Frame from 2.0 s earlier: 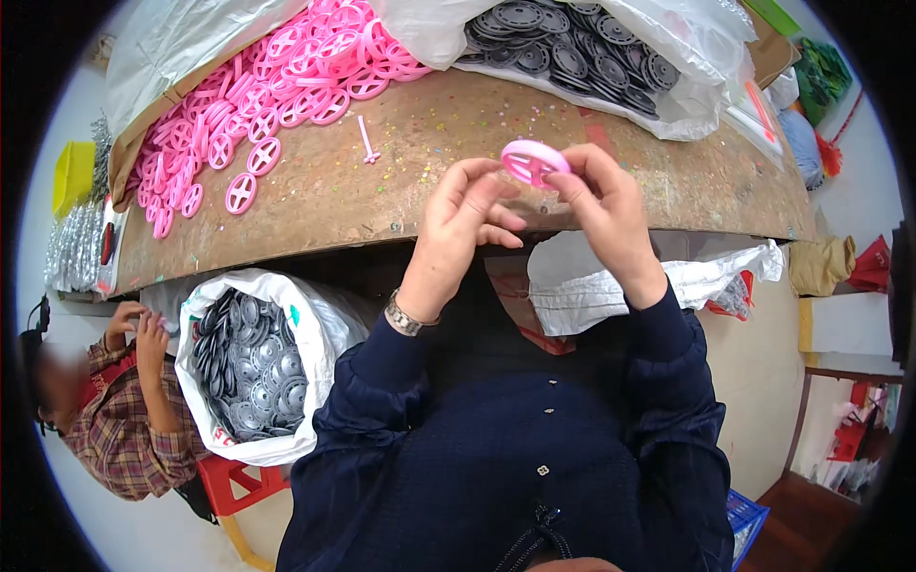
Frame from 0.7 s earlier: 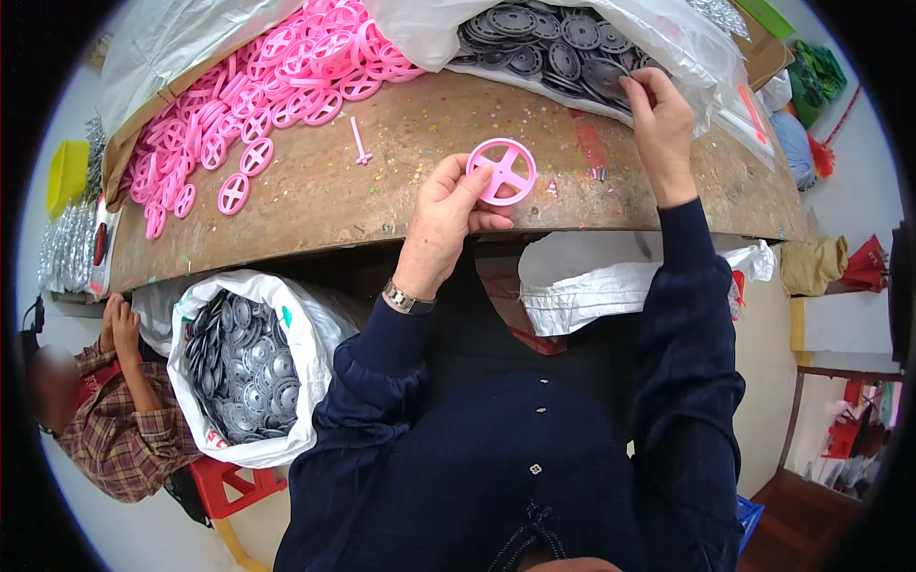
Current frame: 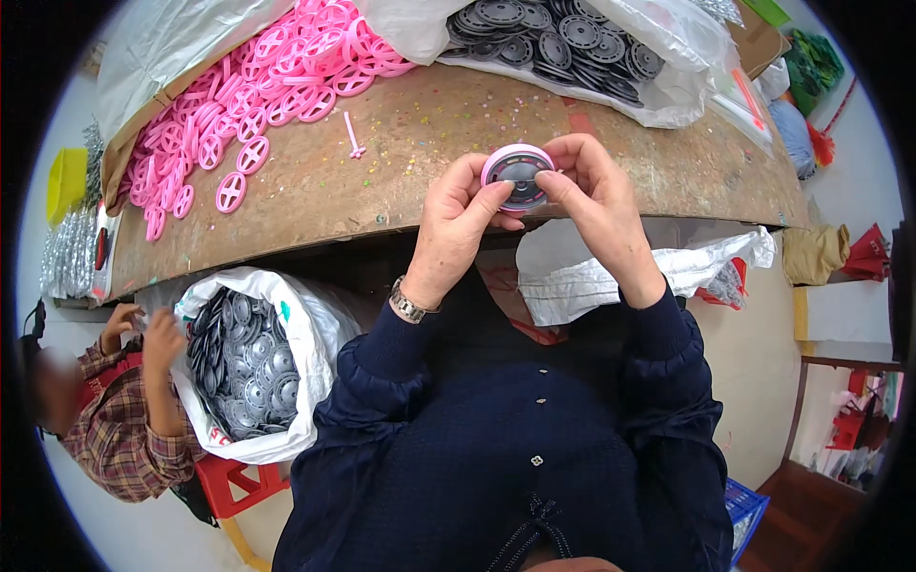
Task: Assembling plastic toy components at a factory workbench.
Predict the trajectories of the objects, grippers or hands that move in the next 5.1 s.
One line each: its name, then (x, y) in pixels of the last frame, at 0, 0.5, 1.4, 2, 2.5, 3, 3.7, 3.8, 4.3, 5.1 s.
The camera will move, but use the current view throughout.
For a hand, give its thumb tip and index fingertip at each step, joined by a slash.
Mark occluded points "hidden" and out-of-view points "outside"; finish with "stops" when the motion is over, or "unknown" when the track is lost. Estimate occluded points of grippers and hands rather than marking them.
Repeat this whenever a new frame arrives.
pink plastic spoked wheel: (518, 177) (533, 199) (537, 196) (583, 213) (622, 228) hidden hidden hidden hidden hidden
gray plastic hubcap disc: (520, 182) (533, 208) (537, 199) (583, 220) hidden hidden hidden hidden hidden hidden
pink plastic spoked wheel: hidden hidden hidden hidden hidden hidden (394, 58) (393, 60) (405, 85) (433, 119)
gray plastic hubcap disc: hidden hidden hidden hidden hidden hidden (567, 84) (555, 108) (567, 158) (555, 157)
left hand: (504, 183)/(510, 165) (519, 205)/(527, 189) (523, 204)/(529, 181) (553, 231)/(552, 170) (484, 179)/(489, 159) (484, 184)/(491, 169) (383, 71)/(383, 53) (380, 67)/(381, 51) (384, 99)/(389, 88) (452, 133)/(412, 113)
right hand: (544, 172)/(545, 165) (551, 198)/(548, 191) (549, 208)/(542, 176) (598, 227)/(593, 195) (609, 138)/(620, 134) (534, 53)/(567, 43) (584, 81)/(588, 74) (579, 109)/(577, 99) (599, 169)/(575, 150) (564, 165)/(585, 147)

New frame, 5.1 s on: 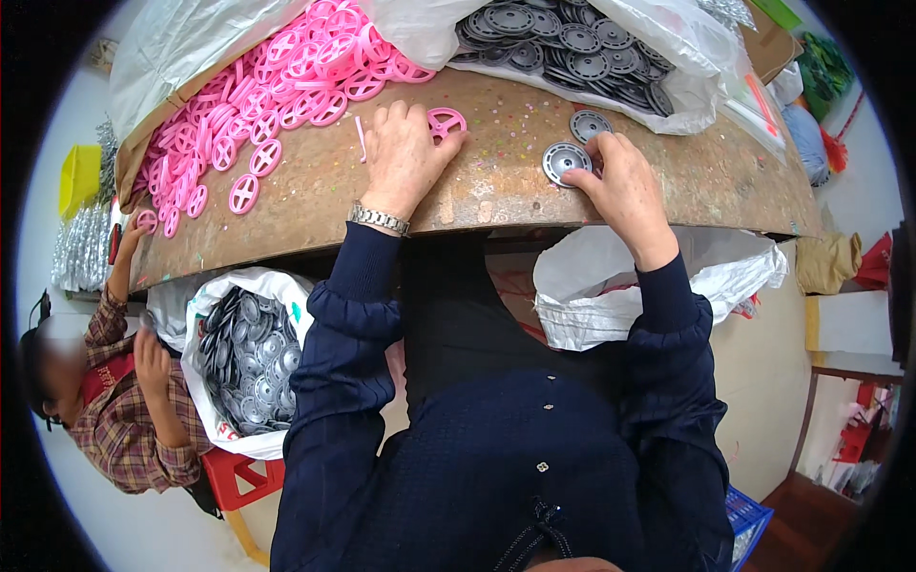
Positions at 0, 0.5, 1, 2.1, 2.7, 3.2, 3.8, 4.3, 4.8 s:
pink plastic spoked wheel: (445, 124) (458, 125) (508, 152) (549, 196) (552, 196) (621, 227) hidden hidden hidden
gray plastic hubcap disc: (567, 164) (549, 156) (528, 157) (549, 201) (552, 200) (619, 233) hidden hidden hidden
gray plastic hubcap disc: (590, 124) (590, 124) (590, 124) (590, 124) (590, 124) (590, 124) (592, 128) (588, 123) (585, 145)
left hand: (464, 139)/(425, 117) (468, 126)/(450, 121) (472, 138)/(496, 140) (542, 203)/(541, 172) (544, 219)/(541, 165) (556, 234)/(561, 173) (510, 192)/(515, 176) (415, 77)/(389, 71) (402, 70)/(380, 73)
right hand: (575, 173)/(596, 154) (567, 160)/(576, 145) (547, 160)/(557, 159) (561, 196)/(559, 188) (556, 208)/(554, 183) (633, 243)/(627, 205) (602, 136)/(620, 131) (579, 131)/(607, 110) (595, 143)/(599, 129)

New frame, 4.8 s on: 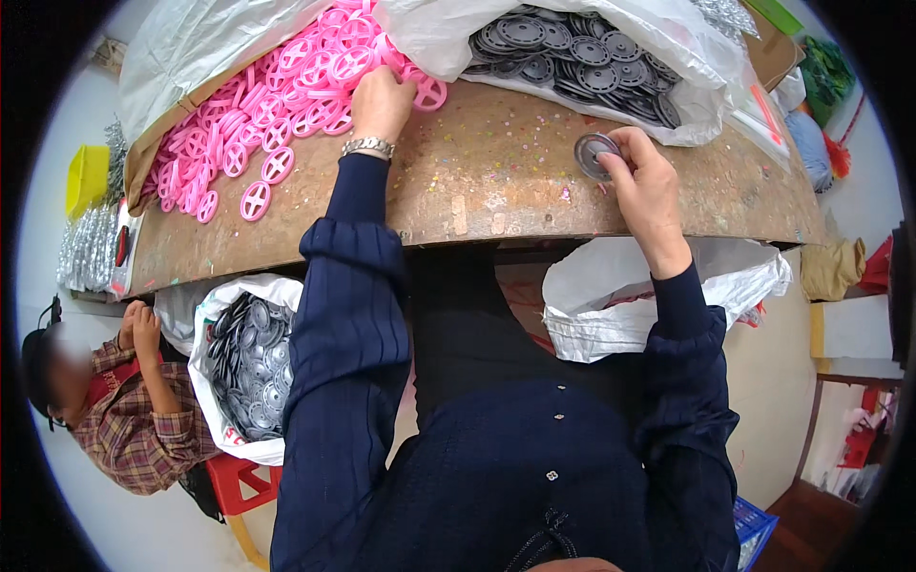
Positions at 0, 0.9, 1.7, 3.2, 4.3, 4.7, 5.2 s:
gray plastic hubcap disc: (597, 157) (568, 194) (552, 216) (568, 230) hidden hidden hidden
pink plastic spoked wheel: (425, 93) (531, 199) (551, 210) (567, 221) hidden hidden hidden
pink plastic spoked wheel: hidden (382, 112) (382, 112) (382, 112) (421, 114) hidden hidden
left hand: (415, 80)/(393, 83) (496, 203)/(511, 189) (532, 215)/(540, 195) (555, 235)/(555, 198) (435, 113)/(412, 89) (554, 203)/(558, 175) (539, 235)/(546, 203)
right hand: (606, 155)/(610, 141) (588, 183)/(573, 183) (567, 209)/(573, 179) (577, 232)/(581, 203) (640, 200)/(636, 184) (518, 232)/(514, 198) (470, 288)/(473, 234)

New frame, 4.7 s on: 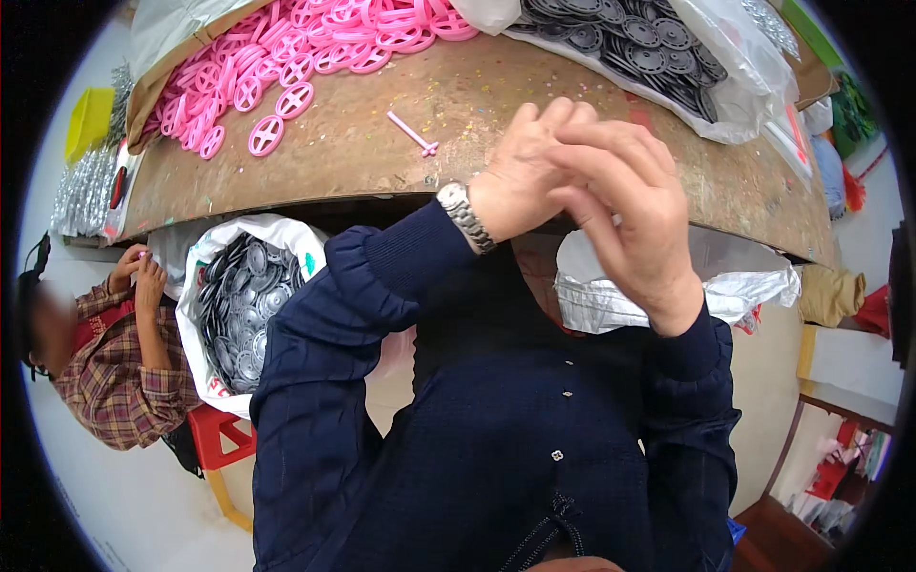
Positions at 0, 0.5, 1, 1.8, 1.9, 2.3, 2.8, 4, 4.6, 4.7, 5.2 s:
pink plastic spoked wheel: hidden hidden hidden (547, 135) (542, 135) (559, 147) (581, 162) (606, 200) (602, 191) (609, 196) (675, 250)
gray plastic hubcap disc: hidden hidden hidden hidden (668, 64) (626, 79) (568, 167) (592, 203) (590, 193) (597, 199) (669, 256)
left hand: (592, 171)/(600, 144) (576, 200)/(588, 168) (620, 199)/(636, 164) (510, 118)/(541, 116) (504, 117)/(540, 116) (512, 121)/(561, 132) (562, 157)/(582, 144) (588, 182)/(587, 183) (582, 207)/(583, 162) (585, 212)/(588, 164) (491, 76)/(479, 44)
right hand: (566, 190)/(567, 155) (504, 243)/(513, 187) (553, 215)/(551, 161) (664, 75)/(654, 56) (663, 73)/(656, 59) (654, 94)/(650, 81) (612, 197)/(598, 174) (603, 202)/(600, 195) (599, 206)/(600, 176) (604, 212)/(606, 176) (685, 263)/(686, 237)

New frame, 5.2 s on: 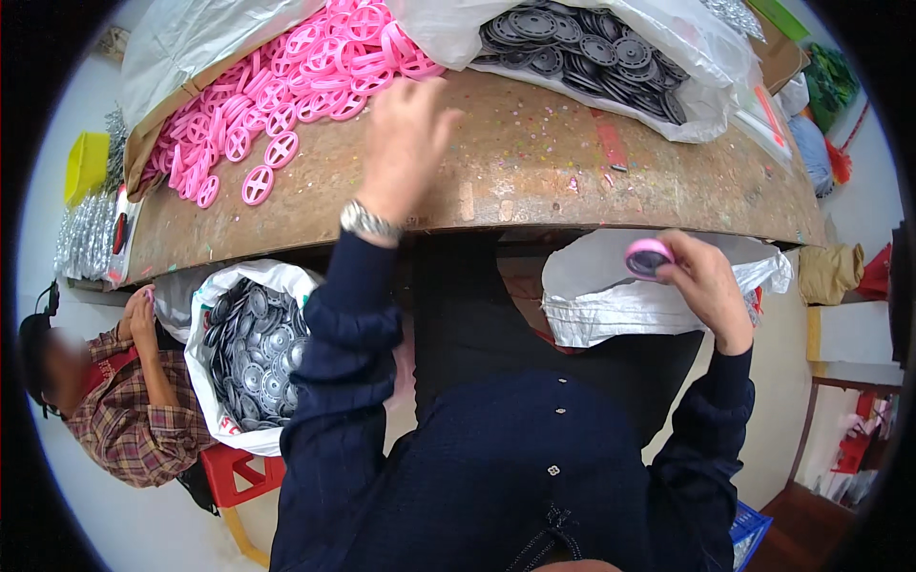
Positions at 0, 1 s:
pink plastic spoked wheel: (422, 67) (492, 144)
left hand: (451, 113)/(437, 84) (476, 172)/(477, 161)
right hand: (666, 268)/(664, 241) (552, 155)/(544, 149)

